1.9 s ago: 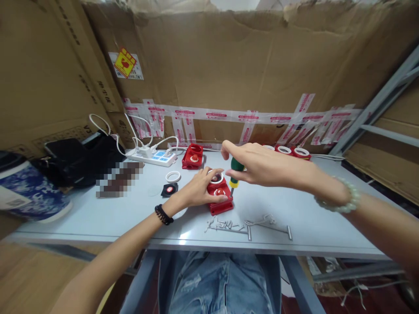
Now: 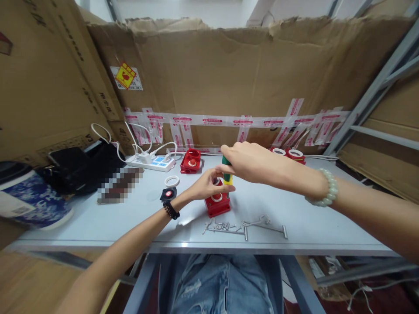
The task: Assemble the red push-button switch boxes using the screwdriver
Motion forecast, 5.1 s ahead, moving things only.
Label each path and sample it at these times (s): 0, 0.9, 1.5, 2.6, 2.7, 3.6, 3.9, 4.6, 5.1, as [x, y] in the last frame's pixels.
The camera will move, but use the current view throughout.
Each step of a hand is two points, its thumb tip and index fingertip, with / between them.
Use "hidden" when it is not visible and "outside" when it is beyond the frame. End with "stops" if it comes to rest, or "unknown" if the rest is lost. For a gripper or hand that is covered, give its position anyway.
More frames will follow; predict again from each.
green and yellow screwdriver: [227, 172] [230, 174] [226, 169] [221, 169] [222, 167] [230, 168] [230, 168] [240, 164] [245, 161]
red switch box base: [218, 207] [218, 207] [218, 206] [218, 206] [218, 206] [219, 206] [219, 206] [218, 205] [217, 198]
left hand: [235, 189]/[234, 180] [233, 187]/[234, 178] [231, 186]/[227, 186] [231, 187]/[227, 181] [228, 183]/[229, 182] [232, 184]/[231, 180] [233, 183]/[232, 177] [229, 196]/[227, 197] [237, 219]/[231, 213]
right hand: [220, 168]/[229, 163] [222, 168]/[231, 167] [224, 172]/[222, 167] [221, 172]/[230, 170] [222, 171]/[231, 168] [226, 167]/[226, 159] [224, 165]/[227, 156] [239, 158]/[238, 152] [244, 156]/[244, 151]

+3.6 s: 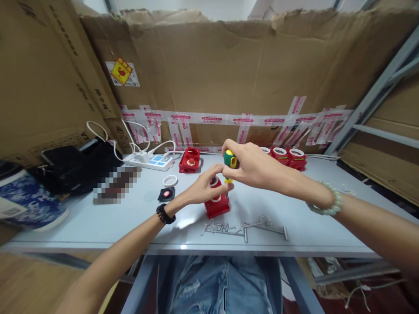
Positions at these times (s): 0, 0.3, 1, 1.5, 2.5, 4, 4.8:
green and yellow screwdriver: [229, 168] [229, 168] [240, 164] [245, 161] [227, 170] [229, 174] [228, 174]
red switch box base: [217, 208] [217, 207] [217, 207] [216, 199] [212, 198] [213, 201] [209, 200]
left hand: [232, 185]/[230, 180] [232, 184]/[232, 177] [229, 197]/[226, 197] [236, 220]/[230, 214] [212, 194]/[207, 183] [223, 198]/[222, 174] [231, 188]/[232, 181]
right hand: [225, 167]/[225, 159] [223, 166]/[226, 156] [239, 158]/[238, 151] [244, 156]/[244, 151] [225, 163]/[226, 161] [221, 163]/[228, 162] [221, 166]/[230, 164]

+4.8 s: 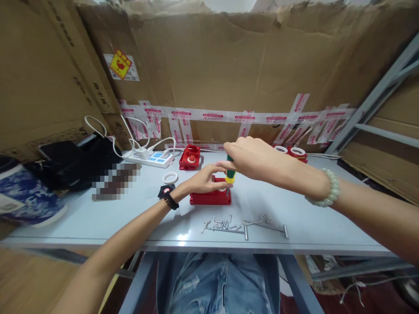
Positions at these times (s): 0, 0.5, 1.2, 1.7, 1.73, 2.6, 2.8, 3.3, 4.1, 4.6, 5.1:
green and yellow screwdriver: [230, 172] [229, 169] [230, 168] [233, 168] [234, 168] [233, 166] [234, 166] [233, 166] [232, 166] [236, 165] [251, 156]
left hand: [233, 186]/[234, 179] [233, 183]/[233, 174] [231, 182]/[233, 178] [234, 184]/[236, 179] [234, 184]/[236, 178] [234, 180]/[235, 176] [234, 180]/[236, 172] [234, 181]/[234, 178] [236, 182]/[232, 176] [232, 195]/[229, 185] [230, 206]/[227, 204]
right hand: [223, 163]/[233, 161] [222, 161]/[234, 160] [221, 169]/[226, 164] [227, 168]/[226, 159] [227, 166]/[228, 158] [227, 164]/[234, 160] [230, 165]/[229, 159] [229, 168]/[228, 159] [232, 166]/[227, 156] [232, 164]/[227, 151] [249, 151]/[240, 135]

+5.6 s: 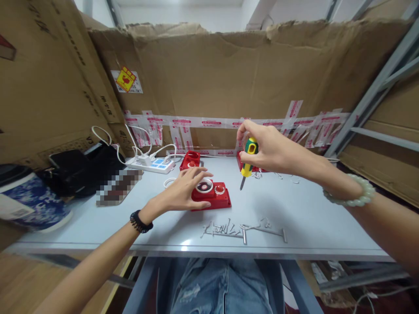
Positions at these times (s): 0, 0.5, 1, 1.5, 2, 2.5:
green and yellow screwdriver: [248, 160] [254, 155] [238, 202] hidden hidden hidden
red switch box cover with white ring: [211, 189] [204, 172] [187, 161] [188, 161] [151, 145] [131, 142]
black square piece with red center: [204, 187] [204, 187] [200, 190] [201, 189] [176, 194] [148, 198]
left hand: [210, 205]/[214, 178] [200, 182]/[199, 162] [186, 166]/[181, 155] [188, 169]/[183, 157] [150, 148]/[143, 144] [133, 147]/[123, 144]
right hand: [245, 156]/[240, 143] [251, 146]/[247, 143] [207, 194]/[206, 190] [207, 183]/[212, 189] [173, 181]/[176, 189] [167, 174]/[171, 181]

